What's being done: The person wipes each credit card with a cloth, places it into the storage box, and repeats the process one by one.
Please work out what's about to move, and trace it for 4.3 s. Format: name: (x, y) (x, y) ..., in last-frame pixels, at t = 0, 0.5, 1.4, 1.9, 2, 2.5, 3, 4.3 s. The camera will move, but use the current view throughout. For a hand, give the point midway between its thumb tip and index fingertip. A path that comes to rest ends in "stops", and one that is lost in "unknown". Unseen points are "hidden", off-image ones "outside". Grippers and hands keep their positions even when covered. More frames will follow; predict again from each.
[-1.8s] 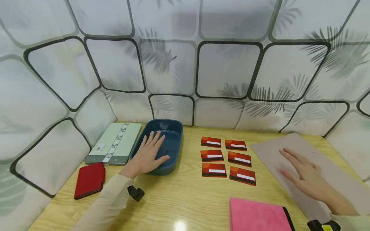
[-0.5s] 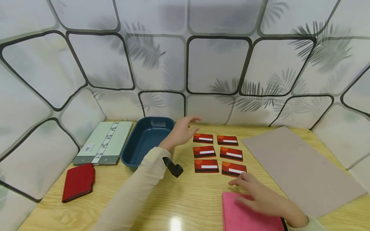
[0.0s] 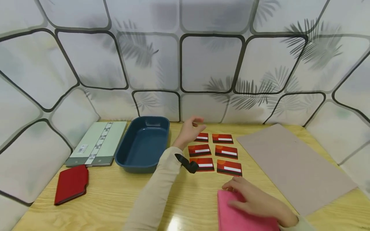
red credit card: (201, 137) (201, 137) (198, 137) (199, 137) (199, 137) (198, 135) (199, 134) (209, 155)
left hand: (205, 123) (199, 130) (196, 135) (196, 137) (196, 138) (196, 136) (198, 130) (204, 152)
right hand: (225, 196) (225, 197) (227, 193) (226, 194) (226, 195) (226, 198) (230, 202) (230, 192)

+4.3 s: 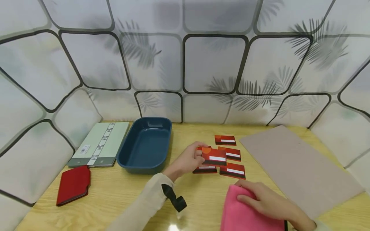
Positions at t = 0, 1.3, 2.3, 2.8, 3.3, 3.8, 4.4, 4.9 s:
red credit card: (212, 157) (209, 171) (214, 171) (215, 168) (205, 169) (213, 172) (215, 171) (211, 172)
pink cloth with black trim: (253, 212) (241, 197) (261, 189) (251, 191) (235, 190) (245, 187) (262, 187) (244, 190)
left hand: (207, 153) (214, 174) (202, 167) (204, 165) (207, 167) (206, 170) (201, 170) (208, 170)
right hand: (234, 195) (219, 174) (236, 169) (227, 170) (212, 170) (221, 169) (235, 168) (220, 172)

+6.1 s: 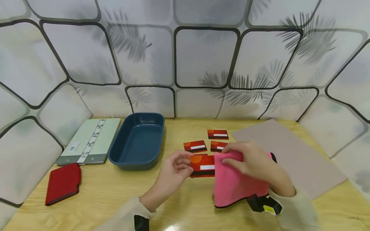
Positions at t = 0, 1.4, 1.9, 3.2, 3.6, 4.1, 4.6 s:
red credit card: (205, 165) (202, 152) (204, 154) (204, 156) (208, 157) (210, 154) (208, 154)
pink cloth with black trim: (242, 178) (249, 174) (247, 176) (232, 174) (239, 170) (252, 165) (243, 169)
left hand: (194, 163) (193, 155) (194, 157) (207, 158) (204, 156) (200, 152) (201, 152)
right hand: (222, 160) (227, 157) (227, 157) (211, 157) (219, 154) (231, 148) (222, 151)

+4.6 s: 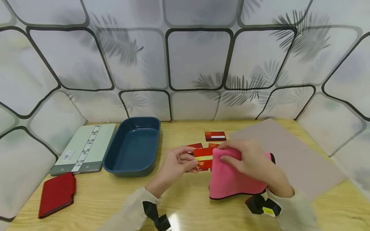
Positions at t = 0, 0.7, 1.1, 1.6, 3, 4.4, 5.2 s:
pink cloth with black trim: (240, 173) (227, 175) (233, 172) (245, 166) (234, 176) (247, 176) (234, 179)
left hand: (197, 156) (201, 160) (201, 159) (199, 156) (205, 161) (202, 160) (207, 164)
right hand: (218, 154) (206, 160) (214, 156) (227, 148) (213, 160) (223, 158) (210, 164)

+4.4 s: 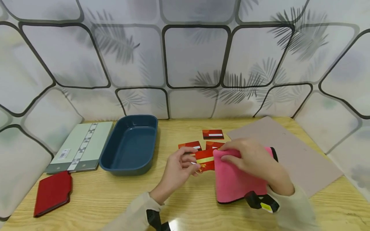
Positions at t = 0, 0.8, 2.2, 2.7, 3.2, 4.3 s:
red credit card: (207, 160) hidden (166, 136) (138, 127) (138, 136) (145, 136)
pink cloth with black trim: (244, 174) (231, 177) (256, 169) (254, 169) (254, 168) (250, 171)
left hand: (200, 158) (205, 163) (154, 134) (128, 126) (129, 132) (146, 129)
right hand: (220, 156) (208, 162) (234, 151) (233, 150) (233, 149) (229, 153)

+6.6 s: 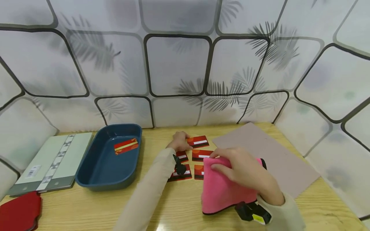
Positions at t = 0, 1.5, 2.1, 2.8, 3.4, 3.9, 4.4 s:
red credit card: (197, 142) (204, 152) (199, 163) (199, 163) stops
pink cloth with black trim: (232, 184) (232, 174) (229, 175) (229, 179) (234, 175) (242, 171) (239, 175)
left hand: (191, 142) (204, 151) (204, 159) (204, 160) (199, 162) (195, 161) (196, 160)
right hand: (210, 165) (214, 154) (212, 159) (208, 160) (214, 157) (221, 153) (218, 156)

